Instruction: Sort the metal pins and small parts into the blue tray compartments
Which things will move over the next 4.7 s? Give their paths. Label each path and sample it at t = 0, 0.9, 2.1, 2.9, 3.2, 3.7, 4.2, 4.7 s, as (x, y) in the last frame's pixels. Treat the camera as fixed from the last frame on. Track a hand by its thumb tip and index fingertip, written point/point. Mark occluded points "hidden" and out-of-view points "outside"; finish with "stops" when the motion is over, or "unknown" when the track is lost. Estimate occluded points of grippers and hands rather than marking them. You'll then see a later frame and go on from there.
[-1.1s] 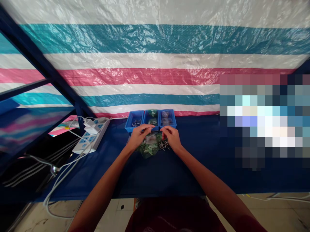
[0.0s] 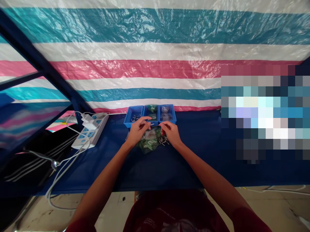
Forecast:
small clear plastic bag: (151, 126) (151, 125) (154, 126) (154, 127) (154, 128) (154, 126) (148, 125) (136, 120)
metal pin: (155, 126) (155, 125) (154, 126) (154, 125) (155, 126) (155, 126) (148, 124) (136, 119)
left hand: (151, 123)/(152, 120) (151, 124)/(151, 120) (153, 125)/(152, 122) (153, 126)/(152, 122) (154, 127)/(153, 123) (153, 126)/(152, 125) (150, 122)/(149, 125) (134, 116)/(134, 119)

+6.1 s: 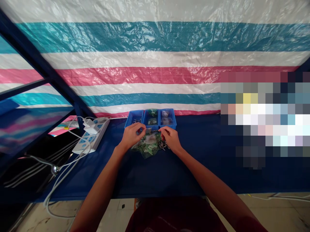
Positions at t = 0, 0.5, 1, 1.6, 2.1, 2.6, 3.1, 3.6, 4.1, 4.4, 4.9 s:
small clear plastic bag: (147, 131) (154, 132) (156, 130) (156, 126) (151, 130) (152, 132) (153, 132) (156, 133) stops
left hand: (145, 129)/(146, 131) (152, 129)/(151, 129) (155, 132)/(153, 134) (152, 127)/(153, 130) (152, 128)/(153, 130) (153, 130)/(154, 133) (154, 130)/(155, 132) (157, 133)/(157, 133) (156, 134)/(156, 135) stops
right hand: (161, 129)/(158, 133) (159, 130)/(158, 136) (158, 132)/(159, 135) (160, 129)/(161, 133) (164, 129)/(163, 130) (161, 137)/(162, 139) (162, 130)/(162, 133) (160, 130)/(161, 131) stops

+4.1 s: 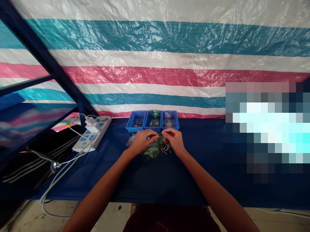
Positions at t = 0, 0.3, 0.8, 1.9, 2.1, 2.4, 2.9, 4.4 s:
small clear plastic bag: (157, 136) (157, 136) (158, 135) (158, 135) (158, 136) (158, 135) (158, 133) (142, 124)
metal pin: (160, 133) (160, 133) (160, 133) (159, 133) (160, 133) (160, 133) (159, 133) (142, 123)
left hand: (158, 136)/(158, 137) (158, 135)/(158, 137) (158, 135)/(157, 137) (158, 135)/(157, 137) (158, 136)/(158, 137) (158, 135)/(157, 136) (157, 133)/(156, 133) (139, 119)/(139, 118)

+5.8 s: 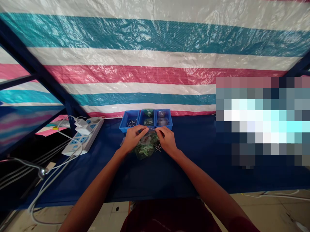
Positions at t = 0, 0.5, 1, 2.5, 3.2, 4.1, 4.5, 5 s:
small clear plastic bag: (151, 131) (150, 130) (150, 133) (151, 131) (143, 129) stops
left hand: (148, 129)/(149, 130) (149, 129)/(148, 131) (149, 130)/(149, 125) (150, 131)/(148, 132) (143, 125)/(144, 127) stops
right hand: (157, 130)/(154, 131) (154, 133)/(153, 135) (155, 133)/(151, 131) (154, 133)/(153, 137) (162, 128)/(160, 126) (159, 140)/(158, 139) (159, 139)/(158, 136) (160, 137)/(159, 135)

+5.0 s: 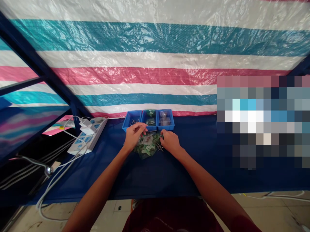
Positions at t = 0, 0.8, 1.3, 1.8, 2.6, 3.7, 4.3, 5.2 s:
small clear plastic bag: (147, 129) (154, 132) (154, 134) (149, 132) stops
left hand: (146, 126)/(148, 127) (153, 133)/(154, 132) (154, 134)/(154, 134) (151, 130)/(151, 130) (150, 130)/(151, 130) (151, 130)/(151, 131) (149, 127)/(149, 130) (151, 130)/(151, 130)
right hand: (162, 137)/(161, 135) (160, 135)/(160, 132) (159, 135)/(159, 133) (161, 137)/(159, 137) (157, 138)/(157, 140) (157, 132)/(157, 131) stops

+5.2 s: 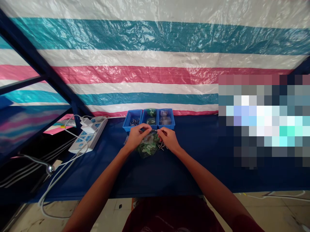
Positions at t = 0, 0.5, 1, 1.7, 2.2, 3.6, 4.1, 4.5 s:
small clear plastic bag: (152, 130) (150, 129) (148, 130) (148, 132) (147, 131) (154, 131) (136, 123) hidden
metal pin: (155, 130) (155, 130) (156, 130) (158, 130) (157, 130) (156, 130) (136, 122) hidden
left hand: (152, 129)/(151, 130) (149, 126)/(148, 126) (150, 127)/(150, 127) (149, 127)/(151, 123) (148, 129)/(151, 125) (153, 129)/(152, 129) (132, 121)/(131, 121) (134, 119)/(135, 117)

